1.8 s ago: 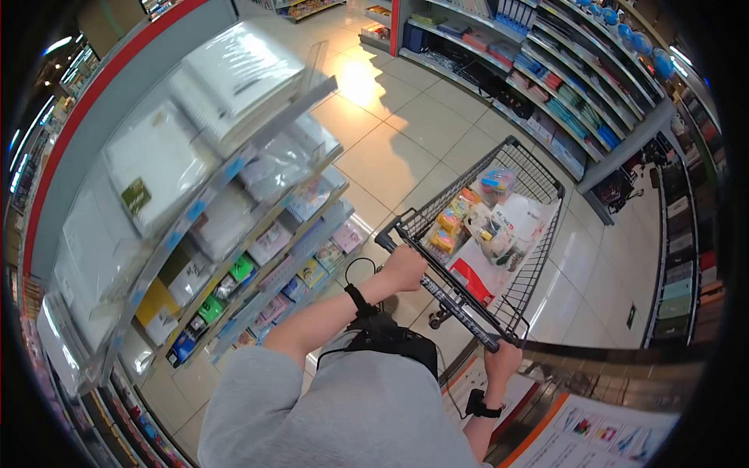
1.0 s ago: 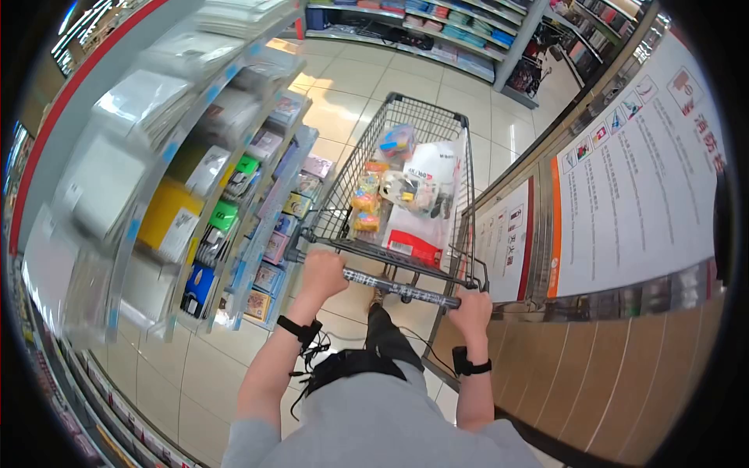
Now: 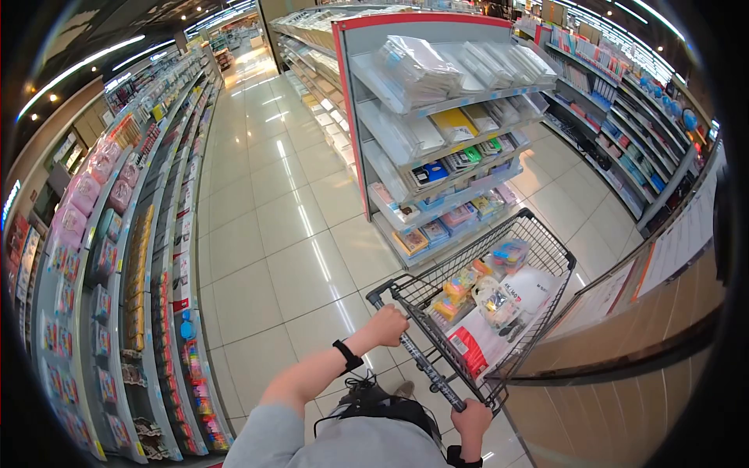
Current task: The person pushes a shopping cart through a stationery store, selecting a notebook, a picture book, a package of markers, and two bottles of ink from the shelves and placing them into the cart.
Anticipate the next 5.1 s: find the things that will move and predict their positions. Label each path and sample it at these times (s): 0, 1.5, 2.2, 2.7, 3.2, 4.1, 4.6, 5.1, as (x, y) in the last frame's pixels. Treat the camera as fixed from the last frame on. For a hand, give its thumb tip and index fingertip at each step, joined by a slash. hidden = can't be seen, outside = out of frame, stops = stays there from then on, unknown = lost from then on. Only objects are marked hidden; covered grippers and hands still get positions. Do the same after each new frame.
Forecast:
black wire shopping cart: (482, 307) (258, 338) (229, 223) (223, 170) (230, 138) (243, 110) (249, 107) (251, 106)
left hand: (395, 335)/(396, 331) (232, 416)/(230, 412) (209, 295)/(207, 293) (205, 221)/(203, 219) (205, 182)/(203, 181) (223, 134)/(220, 135) (226, 126)/(223, 127) (226, 125)/(225, 125)
right hand: (458, 409)/(463, 411) (318, 443)/(318, 435) (275, 274)/(275, 267) (257, 197)/(256, 193) (249, 161)/(249, 157) (263, 107)/(263, 100) (331, 112)/(339, 102) (336, 114)/(344, 102)

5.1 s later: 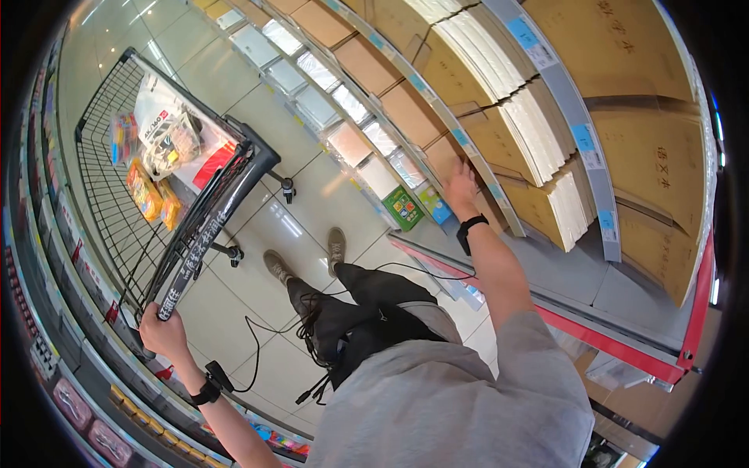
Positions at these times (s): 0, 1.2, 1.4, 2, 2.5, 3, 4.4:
black wire shopping cart: (164, 173) (171, 172) (170, 171) (162, 174) (152, 169) (135, 187) (143, 175)
right hand: (444, 182)/(460, 157) (456, 179)/(463, 170) (446, 185)/(459, 164) (442, 183)/(455, 161) (499, 178)/(530, 148) (510, 175)/(532, 158) (506, 201)/(518, 190)

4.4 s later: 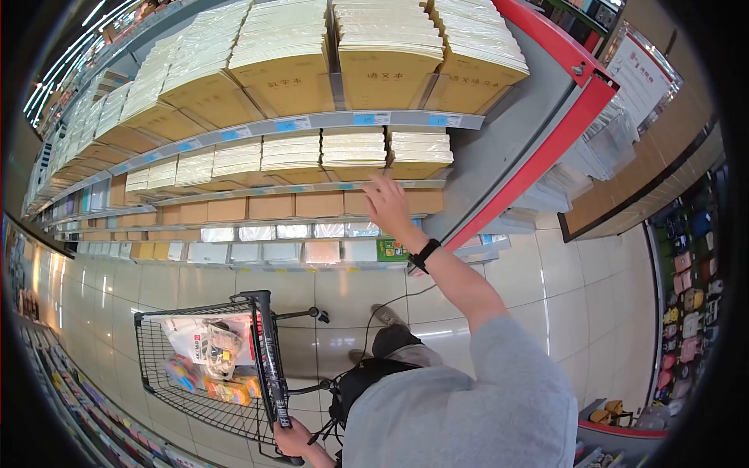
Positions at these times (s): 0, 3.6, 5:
black wire shopping cart: (213, 360) (207, 362) (205, 387)
tan kraft-cover notebook: hidden outside (300, 366)
left hand: (287, 420)/(286, 428) (296, 415)/(277, 418) (302, 392)/(295, 379)

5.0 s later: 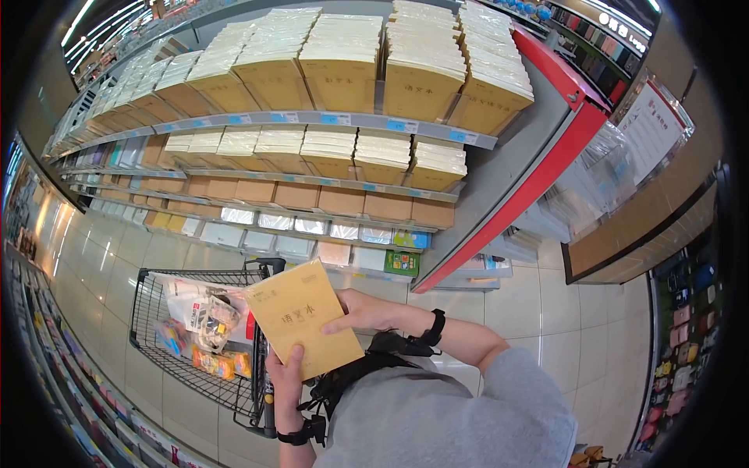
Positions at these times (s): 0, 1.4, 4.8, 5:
black wire shopping cart: (205, 333) (205, 333) (216, 293) (215, 288)
tan kraft-cover notebook: (304, 319) (299, 317) (418, 0) (421, 1)
left hand: (300, 346)/(294, 336) (292, 359)/(292, 349) (260, 339)/(257, 343) (261, 336)/(256, 341)
right hand: (325, 334)/(310, 308) (315, 289)/(307, 269) (419, 6)/(423, 3) outside/(419, 3)

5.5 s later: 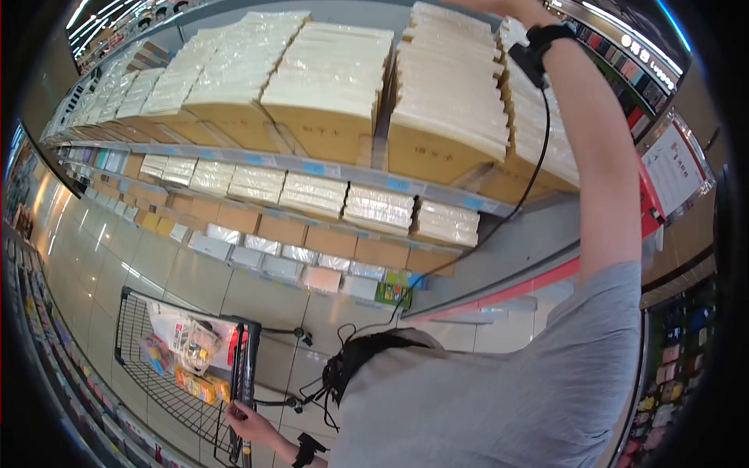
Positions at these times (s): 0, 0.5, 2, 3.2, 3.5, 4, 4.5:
black wire shopping cart: (190, 360) (190, 388) (181, 405) (143, 357) (132, 342) (114, 329) (96, 322)
left hand: (235, 402)/(234, 404) (251, 420)/(241, 417) (251, 465)/(242, 462) (198, 426)/(191, 424) (183, 413)/(176, 412) (159, 392)/(154, 388) (129, 373)/(127, 371)
right hand: (438, 1)/outside (349, 154)/(376, 81) (253, 403)/(251, 401) (193, 359)/(191, 355) (176, 343)/(176, 340) (156, 323)/(155, 320) (132, 313)/(130, 310)

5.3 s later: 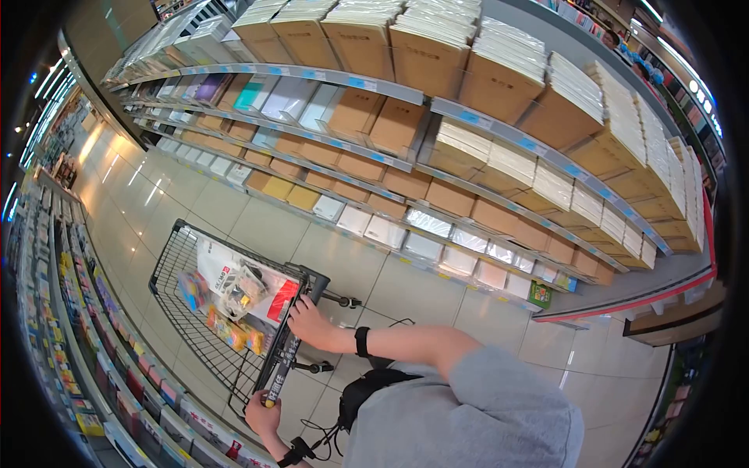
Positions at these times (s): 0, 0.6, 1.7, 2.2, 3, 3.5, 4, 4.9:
black wire shopping cart: (234, 304) (187, 275) (158, 250) (166, 242) (172, 242) (156, 247) (139, 244) (118, 217)
left hand: (278, 402)/(266, 394) (210, 377)/(205, 370) (181, 300)/(174, 297) (181, 297)/(170, 298) (177, 291)/(170, 295) (177, 289)/(172, 292) (163, 285)/(162, 284) (133, 256)/(132, 256)
right hand: (300, 324)/(300, 320) (230, 306)/(228, 301) (210, 272)/(202, 253) (361, 268)/(367, 269) (362, 291)/(372, 294) (338, 309)/(345, 312) (294, 298)/(303, 300) (213, 198)/(214, 199)

